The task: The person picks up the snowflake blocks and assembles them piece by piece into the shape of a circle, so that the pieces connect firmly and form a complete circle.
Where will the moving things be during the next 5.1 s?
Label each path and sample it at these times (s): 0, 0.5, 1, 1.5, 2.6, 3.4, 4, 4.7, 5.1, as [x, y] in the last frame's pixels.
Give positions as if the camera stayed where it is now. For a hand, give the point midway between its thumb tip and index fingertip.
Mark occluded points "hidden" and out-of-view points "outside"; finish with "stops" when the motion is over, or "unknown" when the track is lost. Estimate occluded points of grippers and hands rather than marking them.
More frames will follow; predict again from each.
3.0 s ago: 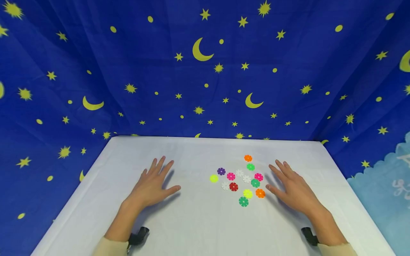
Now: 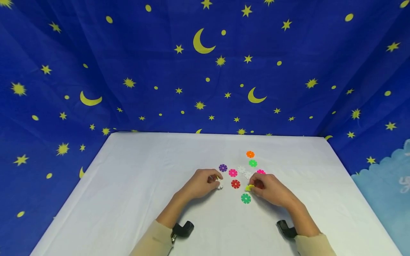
white snowflake block: [220, 184] [222, 181] [225, 182] [226, 183] [228, 186] [228, 187] [228, 187] [227, 185] [227, 183]
yellow snowflake block: [249, 188] [247, 181] [242, 180] [237, 182] [233, 185] [232, 186] [232, 186] [233, 183] [233, 181]
left hand: [219, 182] [221, 179] [224, 179] [226, 180] [227, 183] [227, 183] [228, 182] [226, 181] [226, 179]
right hand: [249, 189] [246, 182] [241, 182] [235, 184] [233, 188] [232, 189] [231, 188] [237, 190] [240, 196]

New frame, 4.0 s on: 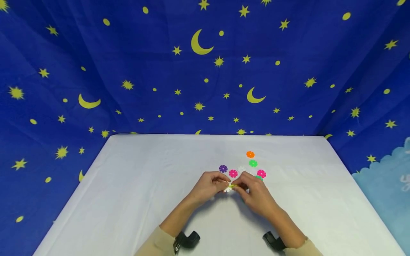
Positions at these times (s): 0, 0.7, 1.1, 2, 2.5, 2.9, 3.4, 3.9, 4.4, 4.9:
teal green snowflake block: [246, 199] [246, 199] [246, 199] [247, 198] [245, 189] [244, 184] [242, 185] [241, 186] [238, 187] [237, 188]
right hand: [231, 189] [237, 191] [241, 197] [244, 199] [242, 188] [242, 182] [239, 182] [239, 183] [237, 185] [235, 185]

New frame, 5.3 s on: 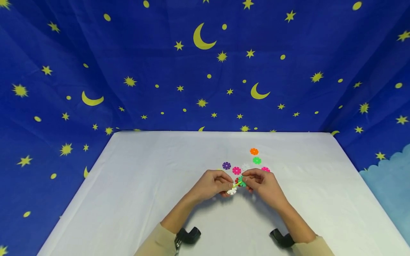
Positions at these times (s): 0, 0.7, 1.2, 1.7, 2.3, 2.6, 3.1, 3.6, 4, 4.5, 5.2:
white snowflake block: [232, 190] [225, 196] [223, 193] [223, 192] [223, 192] [223, 192] [223, 191] [223, 191] [222, 192] [223, 193] [222, 196]
yellow snowflake block: [236, 185] [231, 189] [228, 185] [227, 185] [228, 184] [227, 185] [227, 183] [227, 183] [226, 184] [226, 186] [225, 188]
teal green snowflake block: [242, 181] [236, 184] [232, 181] [232, 180] [232, 180] [232, 180] [231, 177] [231, 178] [231, 179] [230, 181] [230, 183]
left hand: [232, 185] [233, 183] [229, 180] [229, 180] [229, 179] [228, 179] [227, 177] [228, 177] [228, 177] [227, 179] [226, 181]
right hand: [241, 178] [236, 180] [240, 173] [238, 178] [239, 184] [240, 183] [239, 178] [238, 177] [238, 179] [237, 182] [235, 185]

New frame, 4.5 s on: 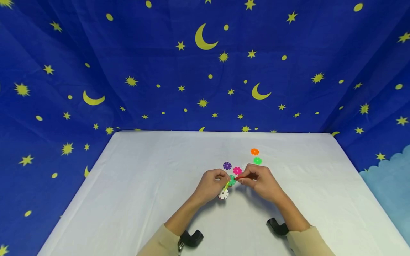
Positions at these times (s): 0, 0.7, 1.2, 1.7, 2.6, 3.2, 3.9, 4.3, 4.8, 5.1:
teal green snowflake block: hidden hidden hidden hidden [263, 178] [262, 177] [262, 177] [257, 175] [251, 175] [247, 176]
right hand: [238, 182] [236, 185] [236, 182] [238, 176] [257, 170] [262, 177] [262, 177] [257, 172] [251, 172] [247, 173]

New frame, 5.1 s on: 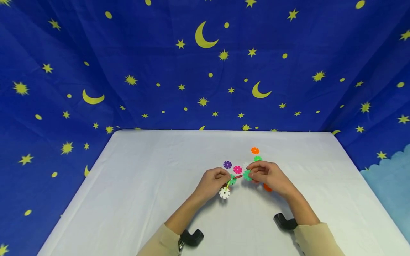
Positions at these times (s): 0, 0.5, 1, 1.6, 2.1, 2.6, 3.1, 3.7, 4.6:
white snowflake block: [224, 193] [224, 193] [225, 194] [221, 192] [221, 192] [226, 202] [224, 207] stops
yellow snowflake block: [228, 185] [228, 186] [229, 187] [225, 185] [224, 186] [227, 194] [225, 200] stops
teal green snowflake block: [232, 180] [232, 181] [232, 181] [230, 181] [230, 182] [230, 187] [227, 192] stops
red snowflake block: [238, 177] [238, 178] [239, 178] [236, 178] [235, 178] [234, 182] [232, 185] stops
teal green snowflake block: [247, 175] [246, 175] [245, 176] [243, 177] [242, 178] [239, 177] [237, 180] [235, 179] [234, 177]
right hand: [248, 172] [247, 173] [245, 174] [242, 176] [241, 175] [240, 174] [239, 175] [250, 170] [267, 186]

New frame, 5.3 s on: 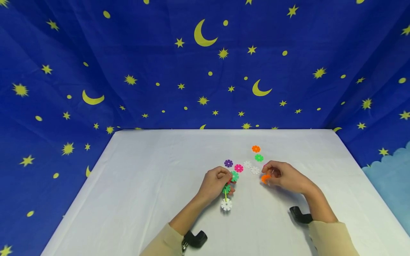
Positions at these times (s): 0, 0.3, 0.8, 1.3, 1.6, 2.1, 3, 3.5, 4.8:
orange snowflake block: [265, 178] [261, 175] [255, 174] [250, 176] [246, 176] [244, 177] stops
right hand: [264, 179] [261, 177] [254, 176] [248, 178] [247, 178] [244, 179] [239, 180] [244, 177] [266, 168]

